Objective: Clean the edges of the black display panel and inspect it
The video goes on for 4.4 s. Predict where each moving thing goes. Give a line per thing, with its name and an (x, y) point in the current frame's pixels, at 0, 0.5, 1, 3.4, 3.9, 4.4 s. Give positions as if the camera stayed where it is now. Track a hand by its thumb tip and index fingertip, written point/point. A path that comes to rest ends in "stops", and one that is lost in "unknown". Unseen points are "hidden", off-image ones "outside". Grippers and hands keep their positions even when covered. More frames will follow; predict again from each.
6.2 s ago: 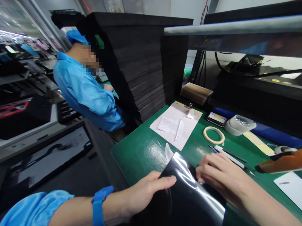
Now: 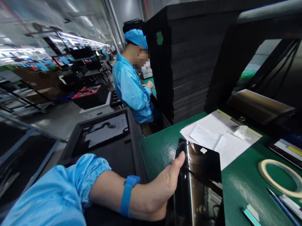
black display panel: (199, 188) (203, 188) (217, 205) (209, 209) (184, 195) (188, 190)
clear protective film: (199, 188) (203, 188) (217, 205) (210, 210) (186, 192) (193, 190)
left hand: (187, 150)/(206, 162) (215, 179)/(200, 176) (237, 224)/(218, 209) (194, 175)/(193, 176) (172, 153)/(177, 155) (183, 157)/(185, 155)

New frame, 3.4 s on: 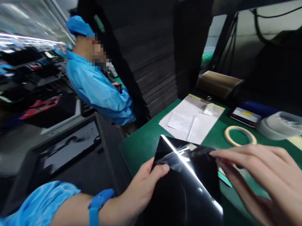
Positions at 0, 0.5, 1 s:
black display panel: (185, 187) (166, 182) (170, 176)
clear protective film: (186, 187) (167, 179) (173, 174)
left hand: (169, 161)/(171, 162) (149, 147)/(155, 147) (158, 148)/(161, 145)

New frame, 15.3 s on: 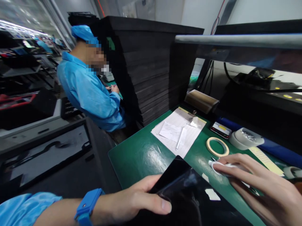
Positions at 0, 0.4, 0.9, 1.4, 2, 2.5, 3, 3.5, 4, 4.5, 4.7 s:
black display panel: (189, 201) (190, 205) (181, 201) (179, 205) (183, 204) (180, 201) (181, 200) (180, 199) (183, 204) (183, 199) (182, 197)
small white cleaning cloth: hidden (192, 167) (165, 135) stops
clear protective film: (189, 201) (190, 205) (181, 201) (179, 205) (183, 204) (180, 201) (181, 200) (180, 199) (183, 204) (183, 199) (182, 197)
left hand: (179, 215)/(187, 202) (175, 185)/(187, 186) (177, 180)/(187, 183) (177, 185)/(186, 190) (176, 182)/(186, 186) (173, 178)/(183, 183) (174, 180)/(187, 188) (177, 179)/(186, 190) (181, 193)/(186, 212) (180, 179)/(181, 198) (177, 174)/(176, 189)

